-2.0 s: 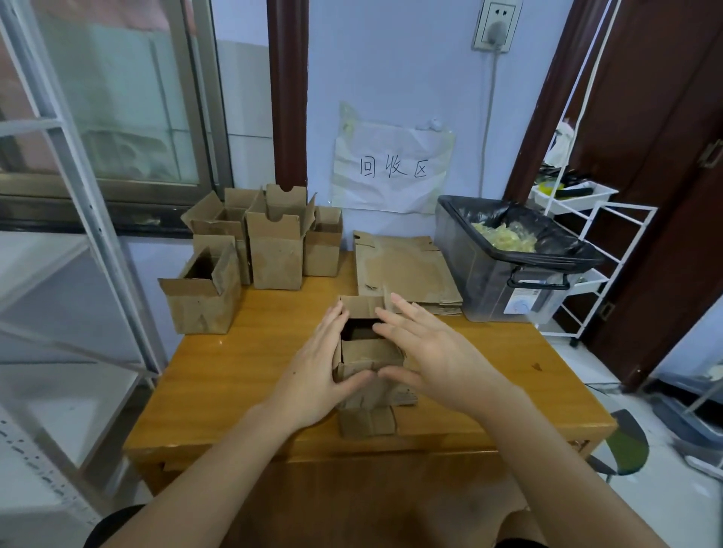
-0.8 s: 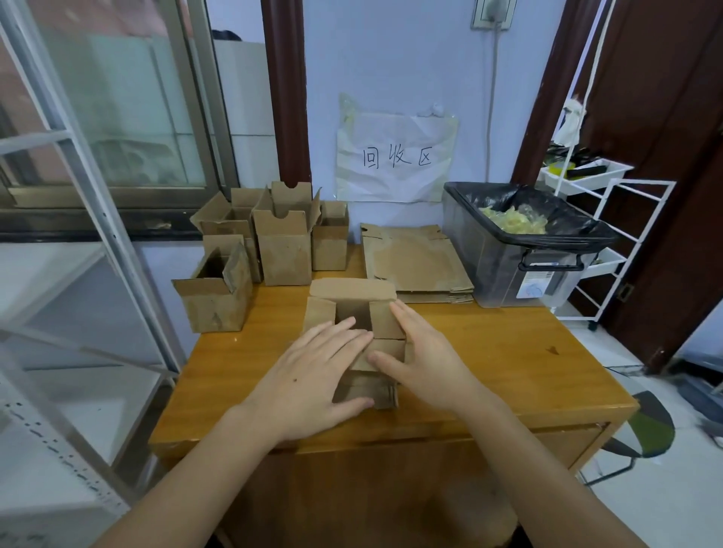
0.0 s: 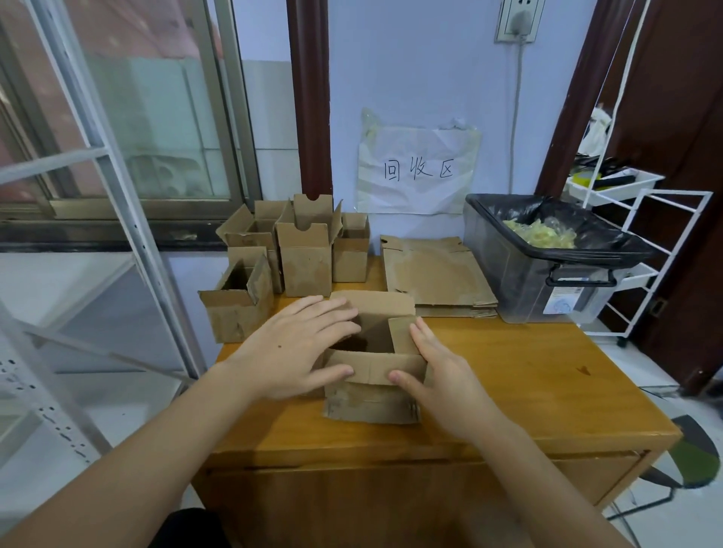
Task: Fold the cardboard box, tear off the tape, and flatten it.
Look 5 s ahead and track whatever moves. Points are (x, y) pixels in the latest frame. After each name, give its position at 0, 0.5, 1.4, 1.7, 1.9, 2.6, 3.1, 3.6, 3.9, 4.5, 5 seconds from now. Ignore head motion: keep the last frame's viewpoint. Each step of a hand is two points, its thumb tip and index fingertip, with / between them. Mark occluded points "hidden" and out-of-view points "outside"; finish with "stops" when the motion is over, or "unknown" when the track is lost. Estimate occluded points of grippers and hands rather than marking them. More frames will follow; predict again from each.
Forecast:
brown cardboard box: (372, 360) (371, 360) (371, 369) (374, 370) (377, 368) (374, 365) (371, 357) (369, 336) (371, 347) (384, 358) (406, 370)
left hand: (356, 364)/(362, 323) (334, 350)/(324, 319) (365, 346)/(347, 301) (366, 347)/(348, 301) (365, 346)/(348, 302) (346, 403)/(317, 346) (354, 376)/(310, 325) (333, 310)/(333, 293) (328, 309)/(337, 296) (354, 340)/(348, 321) (396, 357)/(377, 320)
right hand: (390, 372)/(412, 315) (393, 374)/(408, 319) (373, 360)/(379, 348) (394, 347)/(394, 326) (426, 363)/(427, 319) (412, 414)/(433, 349) (400, 400)/(434, 333) (410, 340)/(414, 305) (408, 331)/(409, 304) (413, 338)/(424, 327) (426, 350)/(442, 313)

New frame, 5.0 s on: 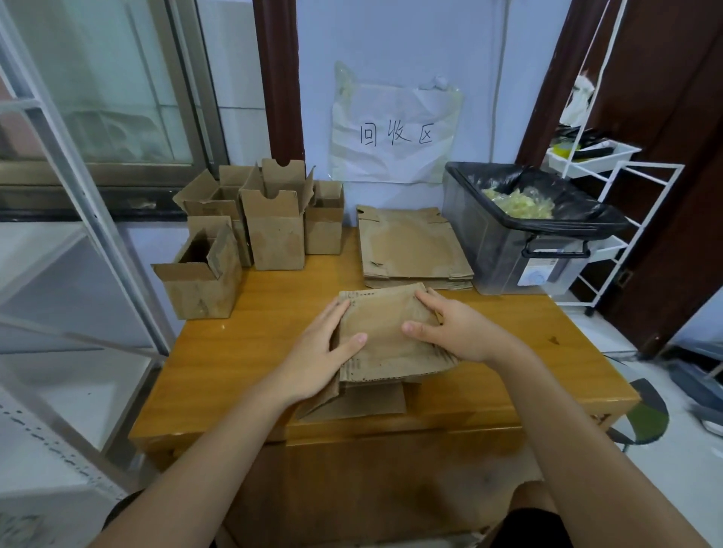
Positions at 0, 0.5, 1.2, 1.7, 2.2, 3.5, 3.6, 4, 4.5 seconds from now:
brown cardboard box: (378, 345) (392, 370) (385, 355) (369, 338) (340, 359) (328, 345) (328, 344) (343, 339) (398, 265)
left hand: (367, 332)/(349, 294) (398, 365)/(372, 318) (362, 352)/(333, 295) (333, 345)/(309, 278) (352, 364)/(312, 317) (318, 352)/(268, 290) (317, 351)/(268, 289) (334, 346)/(299, 299) (388, 276)/(349, 232)
right hand: (398, 324)/(417, 285) (410, 363)/(435, 322) (411, 322)/(444, 269) (402, 316)/(401, 272) (374, 344)/(399, 302) (343, 348)/(371, 292) (345, 350)/(367, 295) (363, 340)/(377, 294) (408, 277)/(435, 240)

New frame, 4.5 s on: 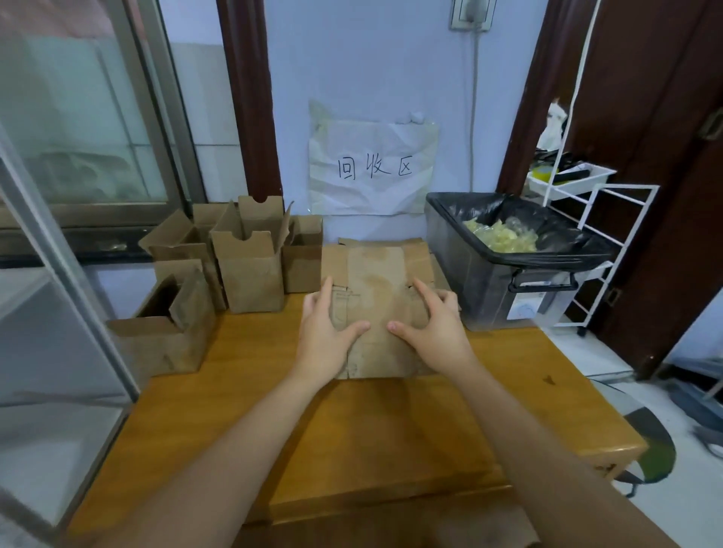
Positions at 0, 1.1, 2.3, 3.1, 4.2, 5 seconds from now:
brown cardboard box: (377, 310) (384, 277) (384, 273) (389, 277) stops
small cardboard box with striped print: (167, 324) (167, 324) (167, 324) (167, 324) (328, 361) (326, 361)
left hand: (369, 319)/(326, 273) (391, 284)/(372, 267) (383, 297)/(373, 278) (133, 328)/(103, 287) (320, 407)/(292, 347) (337, 410)/(326, 338)
right hand: (390, 320)/(417, 278) (393, 282)/(400, 265) (390, 290)/(394, 274) (185, 340)/(186, 286) (326, 411)/(342, 336) (325, 402)/(342, 321)

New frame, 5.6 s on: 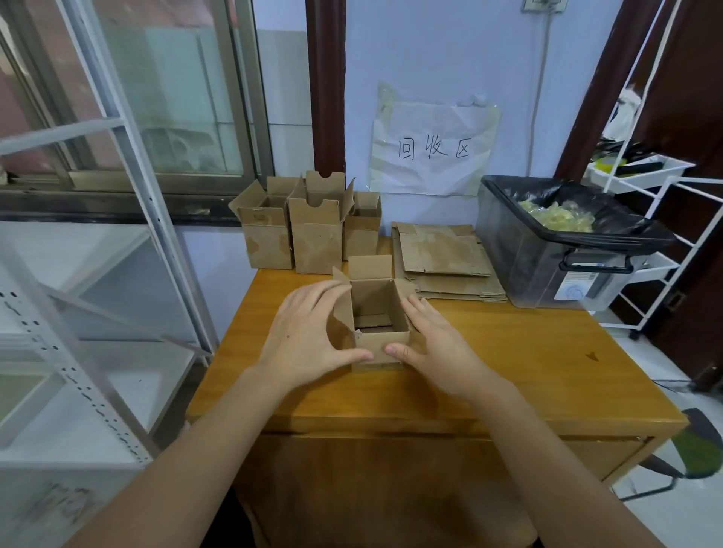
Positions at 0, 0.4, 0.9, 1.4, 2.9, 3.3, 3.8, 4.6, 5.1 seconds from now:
small cardboard box with striped print: (376, 316) (377, 316) (377, 318) (374, 327) (378, 298) (375, 321) (370, 336) (377, 328) (377, 328)
left hand: (376, 348)/(350, 282) (373, 343)/(345, 299) (382, 360)/(356, 305) (374, 317)/(356, 271) (367, 335)/(331, 263) (369, 343)/(349, 283) (361, 369)/(358, 315) (383, 337)/(380, 298) (383, 333)/(382, 301)
right hand: (383, 345)/(402, 291) (386, 340)/(400, 292) (392, 320)/(417, 293) (391, 345)/(403, 288) (420, 303)/(431, 266) (406, 302)/(404, 285) (380, 356)/(386, 313) (388, 355)/(394, 310) (389, 340)/(392, 312)

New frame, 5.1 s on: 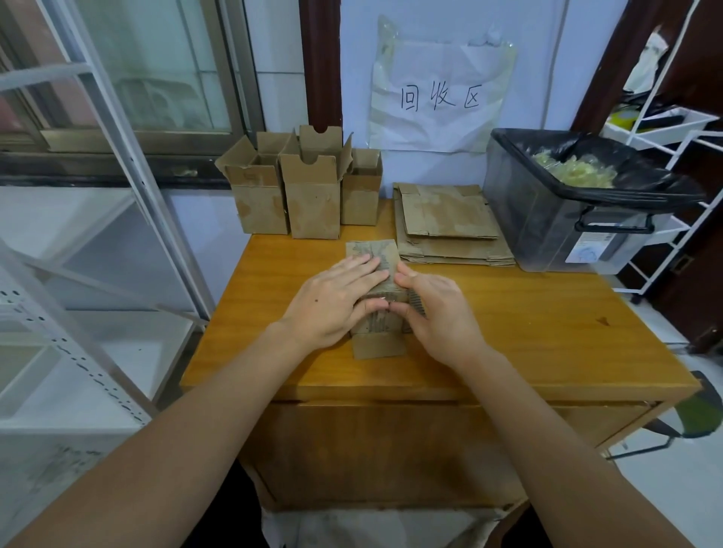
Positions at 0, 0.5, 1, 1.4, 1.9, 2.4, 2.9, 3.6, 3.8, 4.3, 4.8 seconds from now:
left hand: (386, 299)/(383, 266) (364, 329)/(381, 272) (391, 325)/(387, 279) (387, 304)/(385, 284) (388, 328)/(389, 279) (381, 326)/(380, 272) (384, 327)/(381, 273) (404, 340)/(382, 275) (402, 333)/(385, 276) (390, 331)/(380, 273) (386, 331)/(378, 272)
right hand: (392, 307)/(395, 277) (417, 295)/(400, 266) (390, 331)/(393, 267) (382, 328)/(384, 278) (387, 309)/(388, 281) (377, 325)/(393, 286) (395, 294)/(393, 282) (393, 323)/(390, 295) (392, 318)/(396, 303) (390, 298)/(387, 291) (408, 289)/(403, 248)

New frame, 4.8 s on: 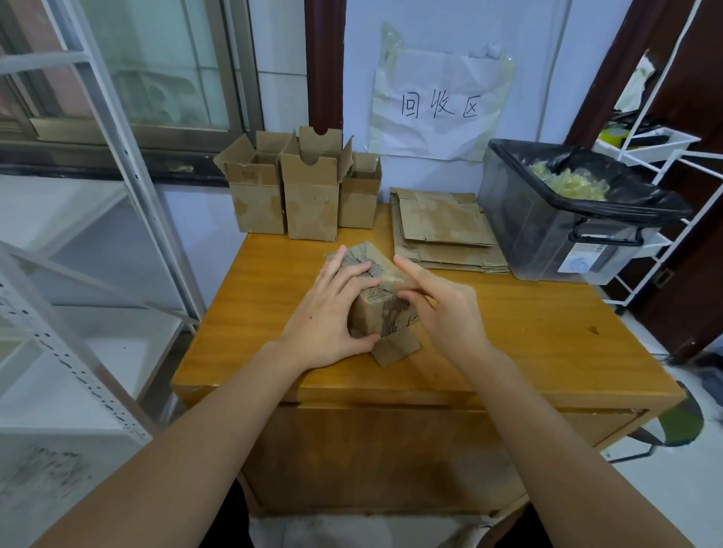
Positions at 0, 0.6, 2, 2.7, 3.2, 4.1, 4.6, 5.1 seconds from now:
strip of clear yellowish tape: (393, 293) (380, 287) (360, 263) (372, 270) (367, 280) (386, 275) (409, 264) (408, 266)
left hand: (383, 334)/(377, 275) (356, 324)/(355, 267) (381, 328)/(340, 247) (380, 331)/(345, 249) stops
right hand: (406, 293)/(403, 252) (396, 310)/(389, 292) (378, 287)/(356, 271) (390, 251)/(368, 266) (368, 282)/(374, 280) (386, 277)/(384, 269) (413, 269)/(411, 262) (419, 260)/(416, 230)

